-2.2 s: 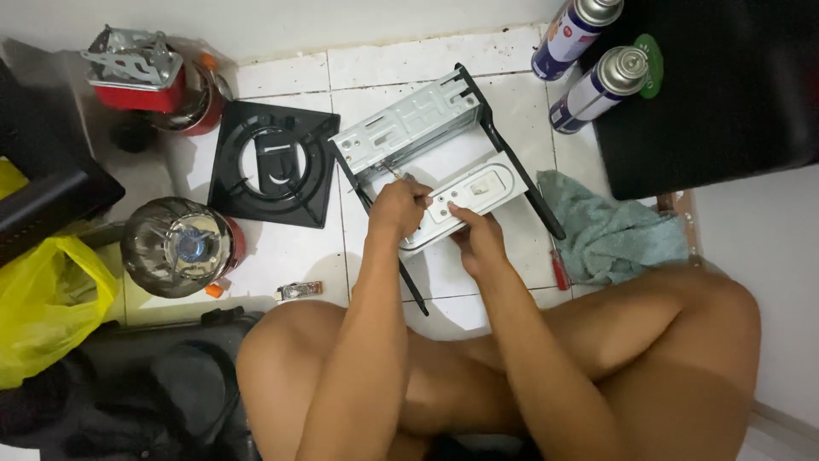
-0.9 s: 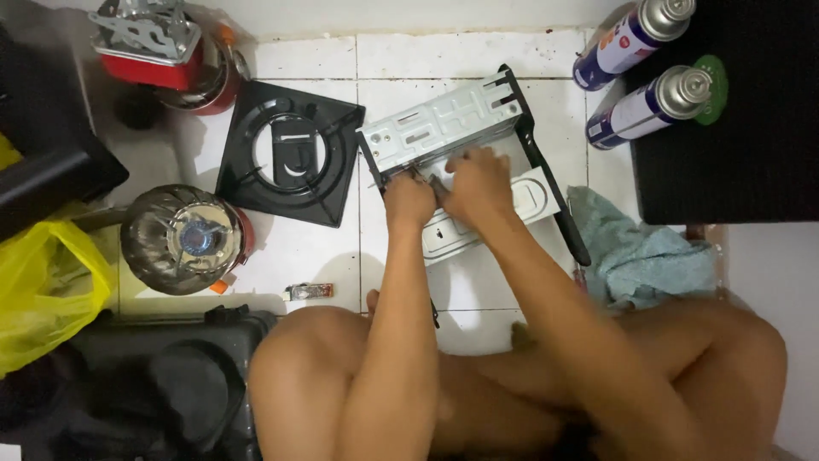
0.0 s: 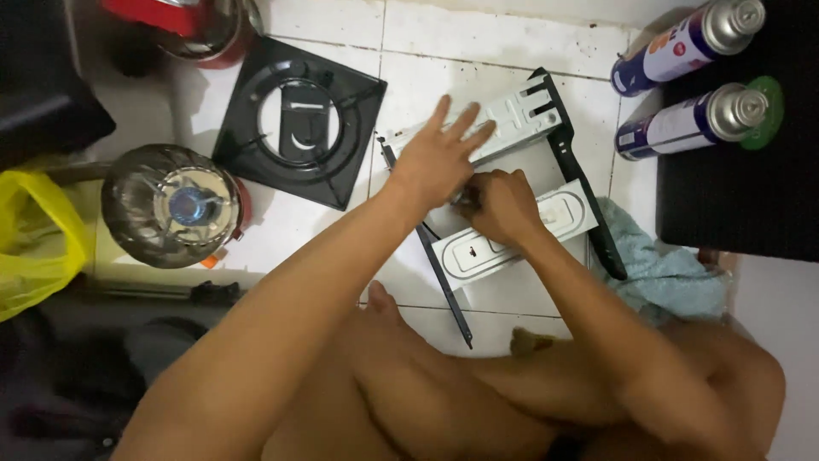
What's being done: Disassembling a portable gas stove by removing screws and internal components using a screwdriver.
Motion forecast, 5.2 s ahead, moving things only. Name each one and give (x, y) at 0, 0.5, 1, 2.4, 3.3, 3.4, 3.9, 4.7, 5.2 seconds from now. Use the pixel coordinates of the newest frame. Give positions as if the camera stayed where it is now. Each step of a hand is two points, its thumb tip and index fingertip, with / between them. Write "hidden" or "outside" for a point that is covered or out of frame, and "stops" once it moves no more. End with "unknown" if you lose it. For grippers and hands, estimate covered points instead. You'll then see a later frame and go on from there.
portable gas stove metal chassis with black sides: (496, 186) (496, 180) (496, 185) (512, 196) (528, 193) (523, 189) (518, 186) (514, 178) (515, 178)
left hand: (458, 173)/(459, 166) (462, 185)/(460, 175) (468, 192)/(466, 177) (457, 207)/(452, 193) (446, 224)/(419, 176) (454, 216)/(445, 174) (465, 212)/(440, 161) (458, 203)/(440, 159) (459, 204)/(439, 157)
right hand: (464, 210)/(467, 199) (474, 213)/(479, 207) (472, 219)/(481, 213) (575, 232)/(581, 220) (548, 242)/(565, 210) (546, 242)/(565, 211) (545, 239)/(566, 212) (544, 234)/(565, 208) (545, 239)/(575, 217)

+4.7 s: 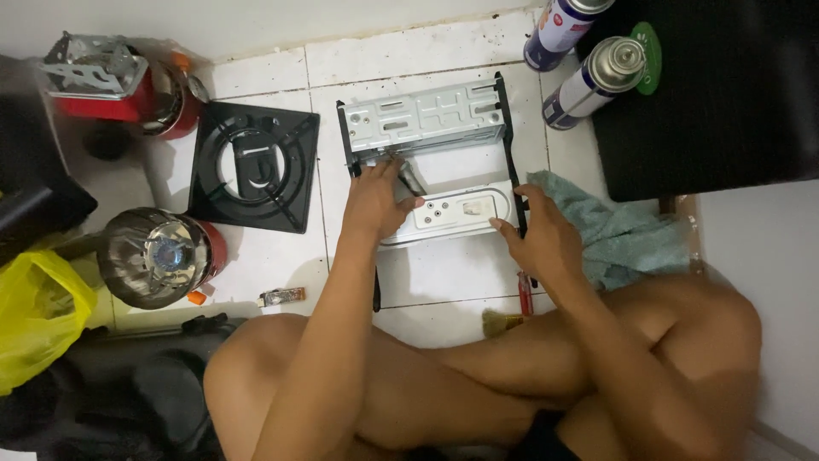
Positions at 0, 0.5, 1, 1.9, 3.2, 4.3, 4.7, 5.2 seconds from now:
portable gas stove metal chassis with black sides: (431, 169) (428, 170) (449, 171) (449, 171) (449, 171) (449, 171) (449, 171) (435, 170)
red-handled screwdriver: (525, 286) (525, 286) (520, 281) (513, 274) (609, 247) (607, 262) (573, 228) (482, 191)
left hand: (419, 201)/(400, 164) (417, 202)/(395, 162) (291, 136)/(295, 132) (316, 146)/(307, 145) (435, 195)/(442, 190) (452, 205)/(458, 201) (446, 197)/(449, 191) (426, 199)/(426, 195)
right hand: (498, 217)/(521, 189) (497, 222)/(529, 197) (526, 282)/(548, 294) (523, 291)/(532, 302) (675, 224)/(663, 235) (665, 258)/(683, 262) (586, 212)/(605, 200) (494, 175)/(513, 161)

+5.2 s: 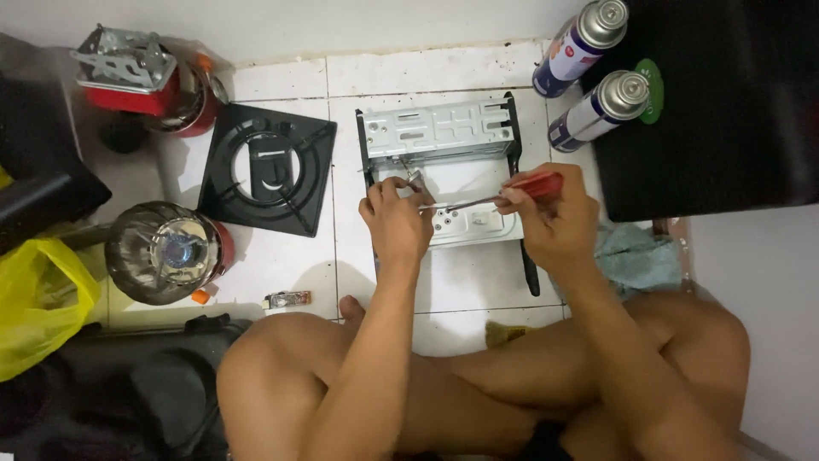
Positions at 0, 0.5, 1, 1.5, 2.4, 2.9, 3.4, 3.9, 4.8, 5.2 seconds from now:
red-handled screwdriver: (507, 196) (487, 197) (471, 203) (440, 208) (460, 209) (447, 214) (450, 208) (453, 209) (457, 210) (459, 213)
left hand: (430, 211)/(429, 206) (429, 212)/(433, 207) (427, 210)/(434, 206) (428, 213)/(435, 206) (459, 218)/(459, 212) (447, 225)/(443, 204) (446, 224)/(439, 209) (447, 223)/(444, 203) (454, 222)/(449, 202) (454, 223)/(450, 202)
right hand: (506, 187)/(524, 174) (485, 189)/(500, 177) (462, 208)/(476, 191) (461, 193)/(461, 197) (469, 179)/(482, 152) (443, 178)/(457, 187) (476, 180)/(483, 197) (473, 202)/(473, 201) (490, 202)/(498, 216) (491, 210)/(489, 212)

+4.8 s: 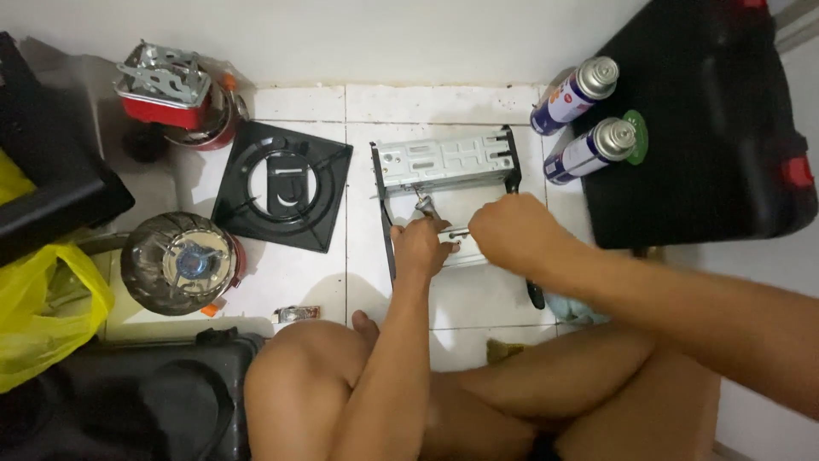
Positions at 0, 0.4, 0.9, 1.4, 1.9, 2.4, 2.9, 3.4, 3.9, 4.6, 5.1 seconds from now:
portable gas stove metal chassis with black sides: (453, 205) (455, 202) (452, 206) (453, 206) (462, 216) (456, 211) (458, 212) (455, 214) (453, 204) (474, 193) (448, 272)
red-handled screwdriver: (463, 233) (464, 235) (466, 236) (465, 236) (462, 239) (459, 242) (459, 239) (529, 221) (559, 223) (589, 288) (589, 288)
left hand: (454, 245)/(448, 226) (454, 245)/(449, 226) (450, 245)/(448, 229) (446, 244)/(446, 229) (439, 242)/(446, 237) (442, 238)/(451, 231) (445, 242)/(452, 234) (432, 220)/(436, 211) (376, 180)/(366, 199) (338, 141)/(335, 146) (301, 198)/(327, 194)
right hand: (493, 226)/(500, 239) (494, 234)/(492, 236) (486, 228)/(491, 238) (489, 227)/(497, 244) (478, 237)/(476, 253) (481, 237)/(492, 261) (493, 239)/(495, 259) (542, 227)/(547, 225) (550, 225)/(559, 224) (566, 185)/(589, 131) (490, 352)/(477, 368)

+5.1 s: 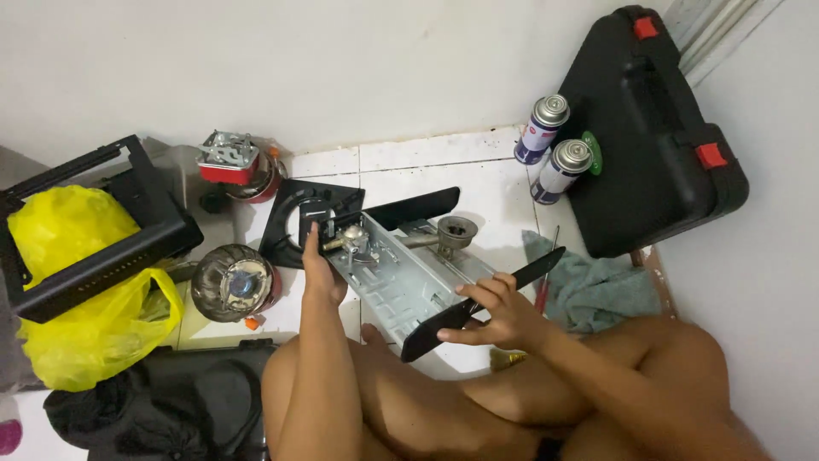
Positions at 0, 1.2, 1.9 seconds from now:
portable gas stove metal chassis with black sides: (422, 266) (421, 235) (424, 226)
left hand: (310, 218)/(335, 221) (369, 194)/(350, 189) (377, 250)/(374, 244)
right hand: (453, 325)/(437, 333) (389, 297)/(385, 298) (492, 214)/(504, 204)

